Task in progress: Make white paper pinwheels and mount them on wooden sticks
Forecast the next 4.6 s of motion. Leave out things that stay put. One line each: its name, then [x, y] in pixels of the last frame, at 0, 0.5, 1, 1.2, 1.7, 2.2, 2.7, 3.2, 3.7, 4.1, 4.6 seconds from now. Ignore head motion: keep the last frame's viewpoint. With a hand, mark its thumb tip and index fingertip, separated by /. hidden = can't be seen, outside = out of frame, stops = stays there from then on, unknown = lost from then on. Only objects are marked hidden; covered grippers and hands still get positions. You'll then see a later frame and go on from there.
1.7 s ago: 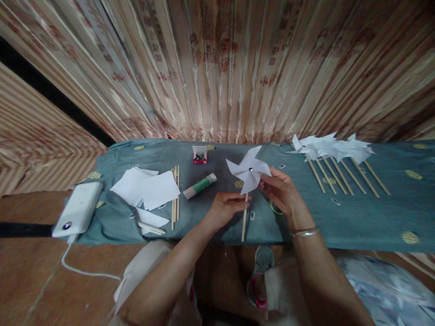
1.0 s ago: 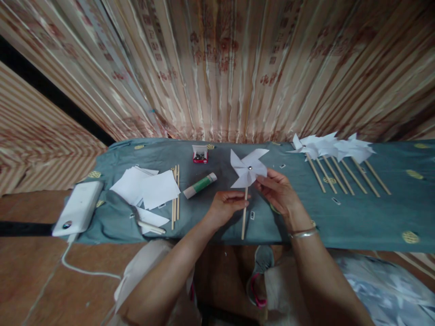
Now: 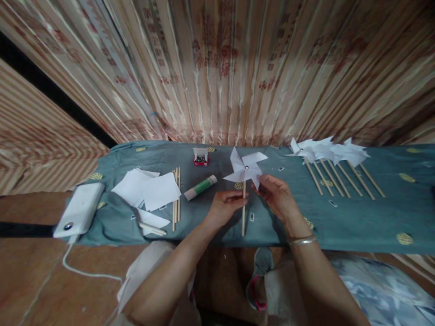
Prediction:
white paper pinwheel on a wooden stick: [246, 172] [246, 172] [247, 173] [253, 176] [263, 183] [262, 183] [260, 182] [268, 189] [271, 191] [267, 186] [258, 178]
left hand: [251, 201]/[250, 195] [251, 201]/[250, 194] [252, 201]/[250, 195] [255, 207]/[253, 200] [263, 217]/[260, 209] [262, 215]/[259, 209] [262, 214]/[259, 207] [263, 223]/[261, 216] [265, 226]/[262, 219] [263, 221]/[262, 215] [263, 213]/[259, 206]
right hand: [259, 178]/[258, 182] [255, 182]/[256, 189] [254, 183]/[252, 188] [265, 175]/[257, 175] [266, 173]/[263, 178] [260, 178]/[262, 177] [261, 179]/[260, 174] [291, 165]/[265, 176] [271, 177]/[264, 175] [268, 177]/[264, 172] [263, 176]/[260, 170]

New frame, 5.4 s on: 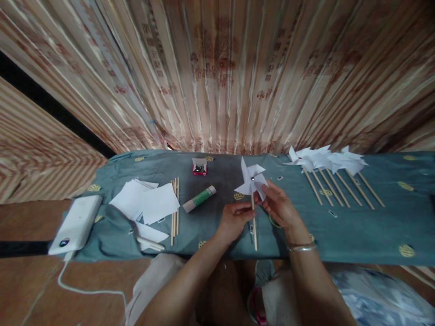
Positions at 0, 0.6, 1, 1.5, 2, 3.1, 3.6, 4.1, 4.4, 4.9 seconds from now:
white paper pinwheel on a wooden stick: [252, 183] [240, 171] [243, 170] [298, 152] [291, 159] [284, 162] stops
left hand: [261, 213]/[259, 207] [251, 198]/[249, 192] [251, 198]/[250, 191] [252, 204]/[254, 195] [253, 205]/[254, 196] [250, 205]/[246, 212] unknown
right hand: [260, 186]/[254, 184] [250, 214]/[251, 217] [245, 217]/[252, 224] [304, 188]/[305, 191] [303, 188]/[306, 192] [235, 198]/[233, 188] [229, 199]/[230, 188] stops

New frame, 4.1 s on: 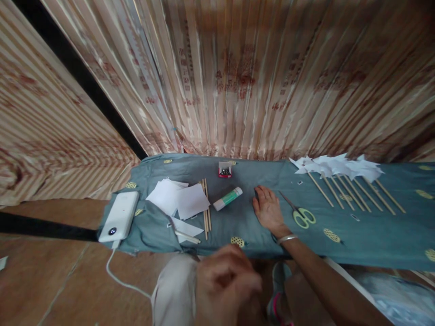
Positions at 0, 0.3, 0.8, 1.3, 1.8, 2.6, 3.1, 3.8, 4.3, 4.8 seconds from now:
white paper square: [193, 200] [193, 198] [195, 199] [194, 192] [258, 209] [267, 215] [264, 217] [260, 219] stops
left hand: [242, 246]/[243, 267] [200, 209]/[200, 200] [197, 208]/[199, 204] [185, 196]/[184, 193] [255, 224]/[259, 222] [253, 215]/[247, 202] [259, 230]/[263, 225] [253, 225]/[255, 220] [261, 241]/[266, 230] [265, 250]/[266, 231]
right hand: [255, 198]/[254, 189] [254, 198]/[254, 189] [254, 198]/[255, 189] [254, 198]/[255, 189] [263, 196]/[256, 189] [280, 214]/[288, 224] [280, 217]/[279, 207] [268, 216]/[265, 218] stops

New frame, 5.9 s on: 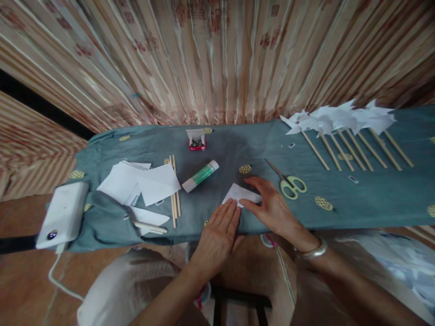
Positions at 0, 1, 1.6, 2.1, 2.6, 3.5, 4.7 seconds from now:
white paper square: [239, 195] [238, 198] [235, 198] [255, 197] [252, 204] [244, 203] [243, 203]
left hand: [243, 234]/[242, 209] [221, 244]/[225, 221] [230, 221]/[231, 195] [252, 213]/[259, 207] [244, 217]/[249, 214] [234, 216]/[235, 213] [235, 223]/[243, 208]
right hand: [242, 197]/[244, 184] [266, 196]/[257, 183] [245, 203]/[245, 206] [273, 200]/[261, 200] [279, 215]/[262, 205] [260, 204]/[261, 207] [253, 200]/[257, 205]

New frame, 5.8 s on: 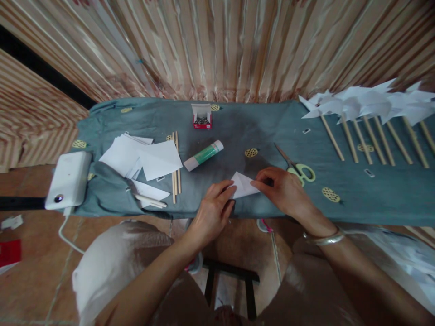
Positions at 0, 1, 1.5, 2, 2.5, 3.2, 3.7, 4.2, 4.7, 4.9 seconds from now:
white paper square: [243, 186] [243, 183] [243, 184] [245, 183] [246, 183] [241, 188] [238, 191] [244, 184] [240, 154] [240, 153]
left hand: [232, 201]/[239, 189] [245, 213]/[248, 191] [246, 213]/[247, 191] [244, 214]/[246, 191] [242, 214]/[245, 191] [215, 223]/[220, 203] [227, 214]/[224, 188] [236, 187]/[234, 203] [232, 161]/[232, 176] [229, 160]/[230, 172]
right hand: [253, 181]/[258, 187] [253, 181]/[258, 188] [253, 181]/[258, 187] [250, 189]/[255, 182] [249, 190]/[253, 180] [274, 182]/[266, 179] [250, 191]/[248, 188] [263, 182]/[259, 183] [295, 172]/[297, 168] [293, 175]/[293, 163]

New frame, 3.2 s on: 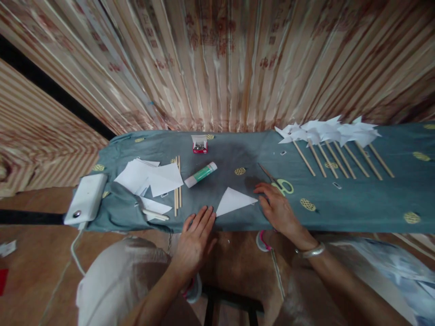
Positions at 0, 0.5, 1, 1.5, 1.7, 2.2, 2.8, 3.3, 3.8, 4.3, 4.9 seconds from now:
white paper square: [234, 201] [230, 204] [233, 195] [229, 173] [229, 172] [218, 156] [231, 165] [216, 151] [222, 152] stops
green-handled scissors: [276, 182] [276, 182] [276, 182] [274, 182] [274, 181] [259, 173] [255, 167] [245, 196] [243, 194] stops
left hand: [212, 234]/[216, 215] [221, 223]/[218, 201] [225, 197]/[226, 211] [222, 178]/[223, 190] [220, 177]/[222, 187] [211, 163]/[211, 168] [220, 168]/[219, 176] [208, 154]/[208, 162] [213, 156]/[212, 160] stops
right hand: [260, 195]/[254, 193] [241, 204]/[239, 201] [247, 194]/[244, 194] [277, 187]/[279, 183] [277, 189]/[276, 179] [262, 179]/[257, 172] [238, 176]/[245, 173] [241, 204]/[233, 197] [237, 203]/[231, 196] stops

